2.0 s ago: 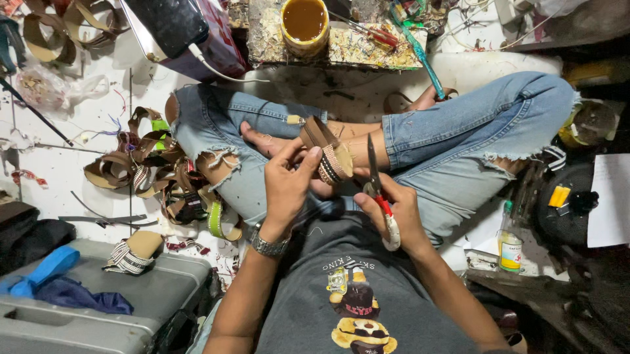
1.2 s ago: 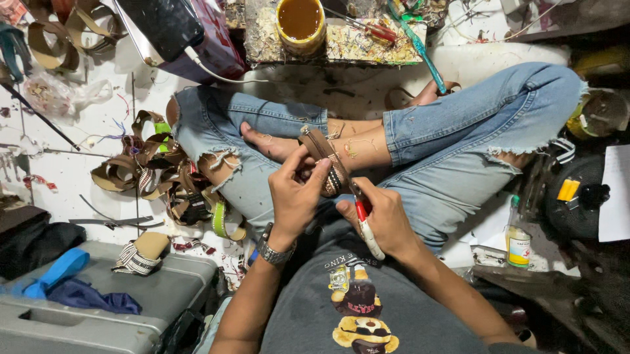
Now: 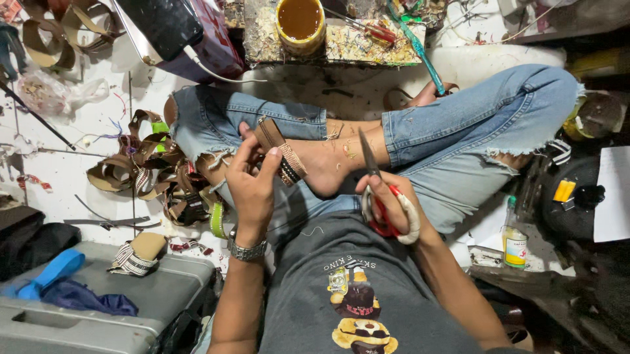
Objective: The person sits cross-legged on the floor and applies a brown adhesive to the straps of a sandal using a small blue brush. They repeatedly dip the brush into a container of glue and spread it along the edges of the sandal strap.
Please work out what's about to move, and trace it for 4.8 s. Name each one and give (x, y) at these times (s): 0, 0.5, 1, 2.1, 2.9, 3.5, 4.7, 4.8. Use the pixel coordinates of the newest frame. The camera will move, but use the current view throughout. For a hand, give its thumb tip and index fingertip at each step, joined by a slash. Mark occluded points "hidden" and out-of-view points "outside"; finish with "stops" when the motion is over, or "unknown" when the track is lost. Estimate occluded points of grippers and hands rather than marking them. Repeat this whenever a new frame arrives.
brown sandal with woven strap: (282, 153) (301, 155) (310, 159) (288, 104) (273, 86) (267, 91) (290, 86) (289, 85)
red and white handled scissors: (378, 189) (378, 152) (373, 148) stops
blue-green toothbrush: (420, 52) (420, 52) (420, 52) (409, 39) (341, 6) outside (345, 61) (345, 62)
left hand: (278, 147)/(271, 128) (292, 150)/(286, 131) (304, 140)/(294, 117) (277, 107)/(276, 103) (261, 73)/(262, 71) (254, 70)/(256, 65) (283, 62)/(286, 62) (278, 62)/(285, 62)
right hand: (372, 177)/(355, 192) (374, 163)/(381, 145) (328, 185)/(329, 179) (417, 58)/(427, 46) (365, 21)/(356, 10) (356, 3)/outside (350, 77)/(343, 55) (350, 76)/(341, 54)

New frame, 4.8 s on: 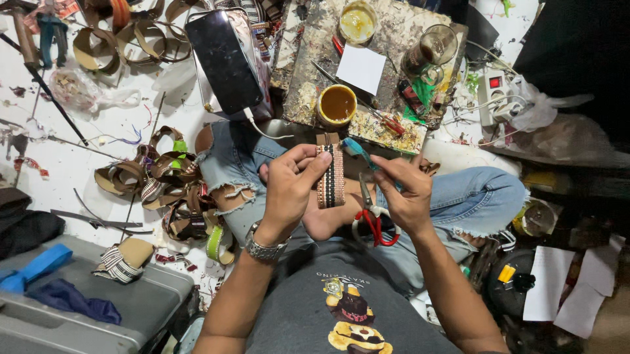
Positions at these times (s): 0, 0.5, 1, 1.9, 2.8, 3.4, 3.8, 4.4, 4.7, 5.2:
brown sandal with woven strap: (330, 170) (328, 169) (328, 167) (327, 167) (322, 169) (321, 164) (316, 168) (310, 164) (316, 165) (318, 166)
blue-green toothbrush: (373, 163) (376, 169) (378, 171) (376, 173) (371, 173) (357, 180) (366, 136) (362, 116) (369, 126) (382, 150)
left hand: (327, 155)/(329, 151) (326, 155)/(327, 151) (325, 155)/(325, 151) (324, 155)/(323, 149) (320, 155)/(315, 150) (316, 153)/(314, 139) (314, 161)/(312, 148) (307, 156)/(308, 147) stops
right hand: (373, 171)/(372, 157) (386, 174)/(381, 165) (387, 176)/(381, 166) (392, 177)/(385, 172) (390, 178)/(381, 172) (340, 191)/(340, 177) (380, 153)/(372, 135) (380, 134)/(373, 122) (389, 149)/(379, 133) (395, 166)/(389, 150)

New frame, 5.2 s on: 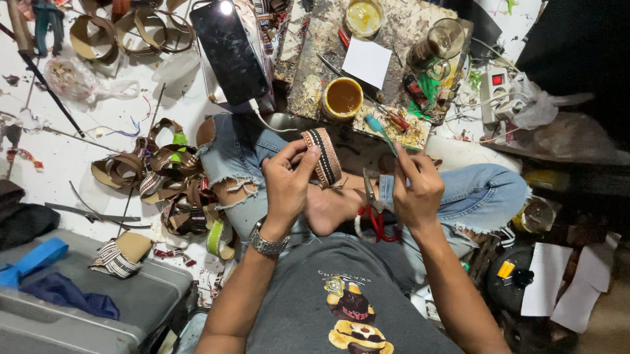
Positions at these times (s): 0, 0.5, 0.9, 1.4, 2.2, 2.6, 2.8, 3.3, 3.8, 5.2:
brown sandal with woven strap: (324, 158) (326, 165) (329, 168) (331, 167) (332, 168) (332, 167) (329, 167) stops
blue-green toothbrush: (389, 143) (384, 157) (372, 174) (381, 180) (380, 166) (382, 172) (381, 178) (379, 169) (379, 179) (382, 177)
left hand: (317, 147)/(317, 142) (324, 151)/(322, 145) (328, 153)/(327, 144) (330, 153)/(329, 143) (331, 157)/(332, 148) (325, 154)/(327, 144) (324, 151)/(328, 142) (324, 154)/(325, 145) (319, 149)/(323, 138) (318, 149)/(321, 136)
right hand: (400, 160)/(395, 143) (391, 167)/(383, 151) (376, 182)/(371, 166) (393, 185)/(382, 175) (396, 174)/(388, 165) (401, 179)/(392, 171) (399, 185)/(388, 173) (398, 175)/(389, 167) (398, 186)/(388, 176) (398, 184)/(390, 177)

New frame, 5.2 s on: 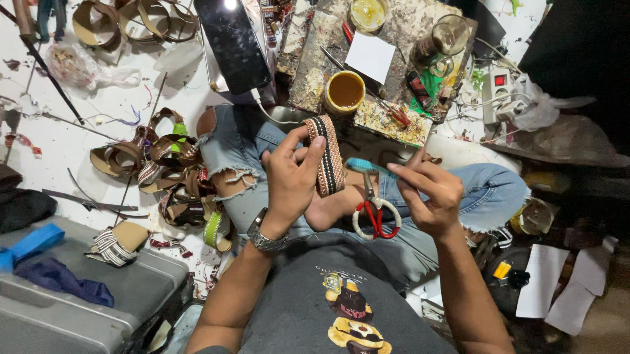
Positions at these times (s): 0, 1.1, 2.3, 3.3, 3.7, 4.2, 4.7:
blue-green toothbrush: (383, 170) (370, 158) (369, 155) (387, 134) (393, 155) (403, 164) (380, 107)
left hand: (321, 139)/(323, 126) (326, 151)/(316, 123) (320, 143)/(320, 135) (320, 141)/(321, 133) (323, 139)/(324, 132) (318, 139)/(320, 133) (316, 141)/(316, 130)
right hand: (399, 178)/(391, 170) (346, 169)/(349, 159) (378, 163)/(376, 152) (395, 146)/(390, 138) (398, 162)/(397, 155) (417, 175)/(406, 171) (392, 124)/(387, 111)

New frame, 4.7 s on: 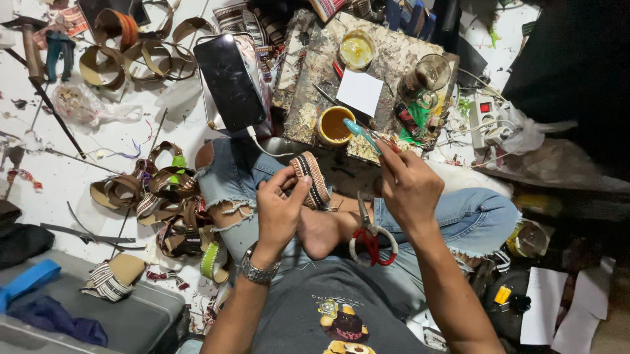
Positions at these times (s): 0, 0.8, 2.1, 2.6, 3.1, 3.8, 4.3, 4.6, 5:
blue-green toothbrush: (370, 141) (355, 133) (362, 188) (364, 191) (370, 206) (366, 154) (356, 137) (373, 144) (366, 161)
left hand: (310, 175)/(310, 165) (308, 170)/(307, 158) (320, 174)/(319, 167) (315, 174)/(315, 169) (306, 172)/(307, 168) (308, 178)/(309, 177) stops
right hand: (383, 156)/(377, 144) (367, 145)/(361, 138) (367, 196)/(364, 184) (375, 196)/(370, 188) (380, 211)/(371, 200) (377, 172)/(371, 157) (370, 153)/(362, 142) (391, 162)/(380, 149) (379, 180)/(371, 166)

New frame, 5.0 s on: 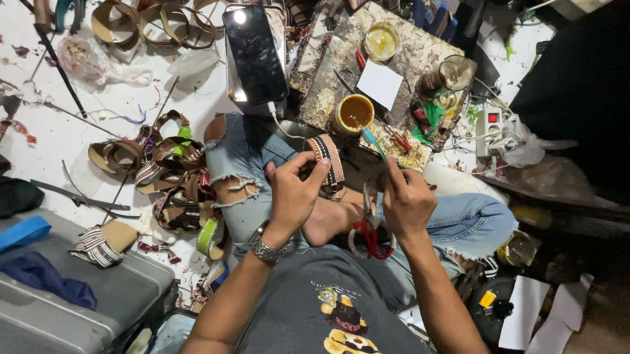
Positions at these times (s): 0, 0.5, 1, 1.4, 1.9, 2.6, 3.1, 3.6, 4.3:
blue-green toothbrush: (381, 152) (380, 181) (379, 173) (381, 177) (381, 174) (379, 189) (379, 187) (379, 190) (379, 181)
left hand: (326, 162)/(327, 160) (335, 163)/(336, 163) (333, 161)/(335, 160) (331, 163)/(331, 163) (333, 163)/(332, 162) (328, 160)/(328, 162) (324, 160)/(326, 160) (329, 161)/(329, 161) (333, 168)/(330, 145)
right hand: (392, 172)/(385, 158) (384, 190)/(380, 175) (384, 183)/(382, 168) (391, 186)/(386, 174) (393, 183)/(388, 171) (395, 194)/(387, 189) (396, 192)/(386, 188) (396, 194)/(387, 190) (395, 189)/(388, 182)

